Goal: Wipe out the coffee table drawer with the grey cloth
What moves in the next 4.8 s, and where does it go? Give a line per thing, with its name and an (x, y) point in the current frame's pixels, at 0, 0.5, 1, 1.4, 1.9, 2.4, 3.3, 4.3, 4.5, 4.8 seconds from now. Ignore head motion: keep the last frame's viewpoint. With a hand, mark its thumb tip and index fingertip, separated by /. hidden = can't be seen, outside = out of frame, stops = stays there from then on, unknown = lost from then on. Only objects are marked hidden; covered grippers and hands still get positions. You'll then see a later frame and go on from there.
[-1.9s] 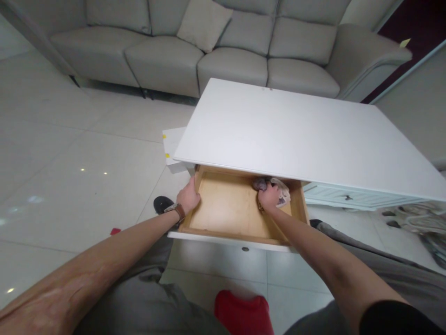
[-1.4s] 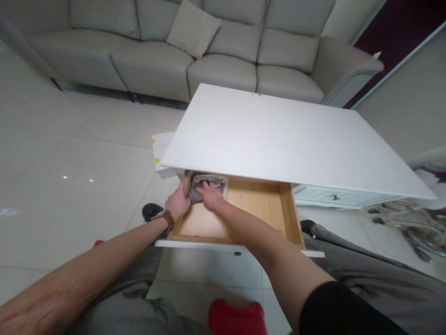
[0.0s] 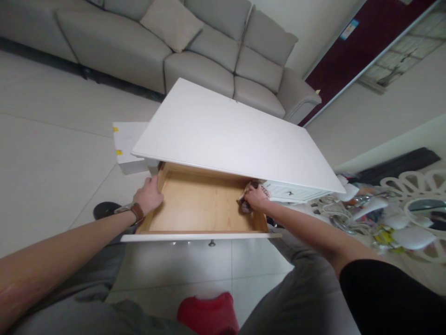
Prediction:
grey patterned cloth: (251, 197) (253, 210) (242, 203) (233, 198) (206, 189) (174, 209) (234, 217) (240, 200) (235, 198) (229, 196)
left hand: (160, 192)/(160, 181) (160, 191)/(160, 181) (160, 193)/(160, 181) (161, 193)/(161, 180) (164, 187)/(161, 179) (163, 182)/(161, 181) (163, 186)/(160, 182) (161, 188)/(161, 182) stops
right hand: (251, 202)/(248, 201) (254, 218)/(247, 219) unknown

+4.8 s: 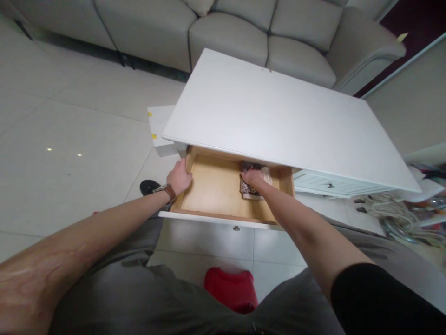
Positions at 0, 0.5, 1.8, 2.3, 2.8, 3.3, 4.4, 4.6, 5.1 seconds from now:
grey patterned cloth: (254, 182) (210, 179) (266, 206) (231, 184) (229, 181) (264, 191) (286, 202) (288, 195) (287, 197)
right hand: (242, 172)/(251, 170) (194, 183)/(199, 175) (255, 205)/(257, 198) (218, 175)/(226, 174) (220, 174)/(226, 171) (277, 195)/(271, 186) (290, 215)/(281, 204) (284, 196)/(280, 197) (283, 210)/(280, 209)

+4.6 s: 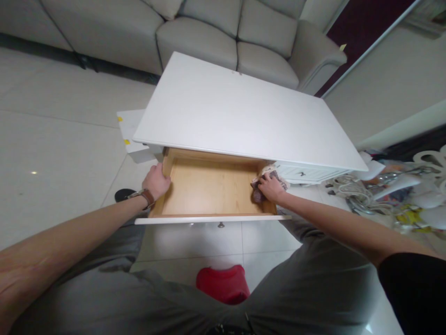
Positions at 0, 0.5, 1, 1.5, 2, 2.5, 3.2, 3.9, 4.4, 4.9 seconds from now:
grey patterned cloth: (266, 186) (266, 188) (263, 184) (263, 178) (255, 177) (184, 186) (245, 175) (188, 170) (196, 181) (198, 179)
left hand: (168, 176)/(165, 171) (167, 176)/(164, 171) (167, 176)/(164, 170) (167, 176)/(165, 170) (167, 175)/(166, 168) (168, 176)/(166, 169) (170, 172)/(168, 168) (170, 167)/(168, 168) (188, 180)/(186, 164) (192, 195)/(207, 178)
right hand: (263, 188)/(260, 189) (264, 201)/(261, 200) (271, 197)/(264, 194) (271, 187)/(263, 181) (253, 180)/(254, 175) (185, 198)/(178, 189) (241, 185)/(241, 174) (179, 189)/(177, 175) (241, 215)/(237, 203) (232, 197)/(231, 181)

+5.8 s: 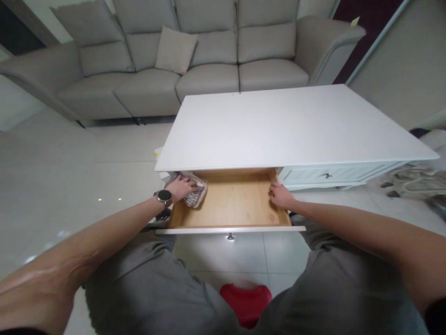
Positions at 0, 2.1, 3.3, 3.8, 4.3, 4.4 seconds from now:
grey patterned cloth: (190, 190) (150, 178) (179, 184) stops
left hand: (190, 189)/(200, 192) (154, 183)/(143, 185) (183, 190)/(179, 184) (182, 186)/(180, 183) stops

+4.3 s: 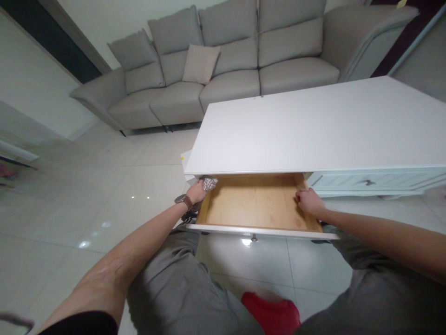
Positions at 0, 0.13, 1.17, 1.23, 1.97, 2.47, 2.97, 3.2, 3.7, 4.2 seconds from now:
grey patterned cloth: (206, 185) (206, 185) (207, 185) (208, 185) (203, 195) (199, 204) (202, 212) (203, 200) (200, 207) (204, 221)
left hand: (206, 189)/(205, 185) (204, 188)/(205, 186) (221, 189)/(223, 188) (221, 191)/(221, 191) unknown

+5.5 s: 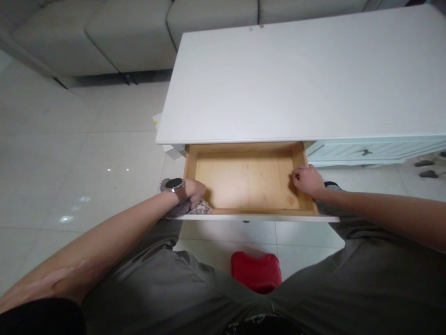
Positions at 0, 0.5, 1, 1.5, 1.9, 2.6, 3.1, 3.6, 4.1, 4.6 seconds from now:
grey patterned cloth: hidden (194, 204) (194, 205) (193, 204) (193, 205) (194, 204) (194, 204) (192, 204) (206, 206) (241, 206)

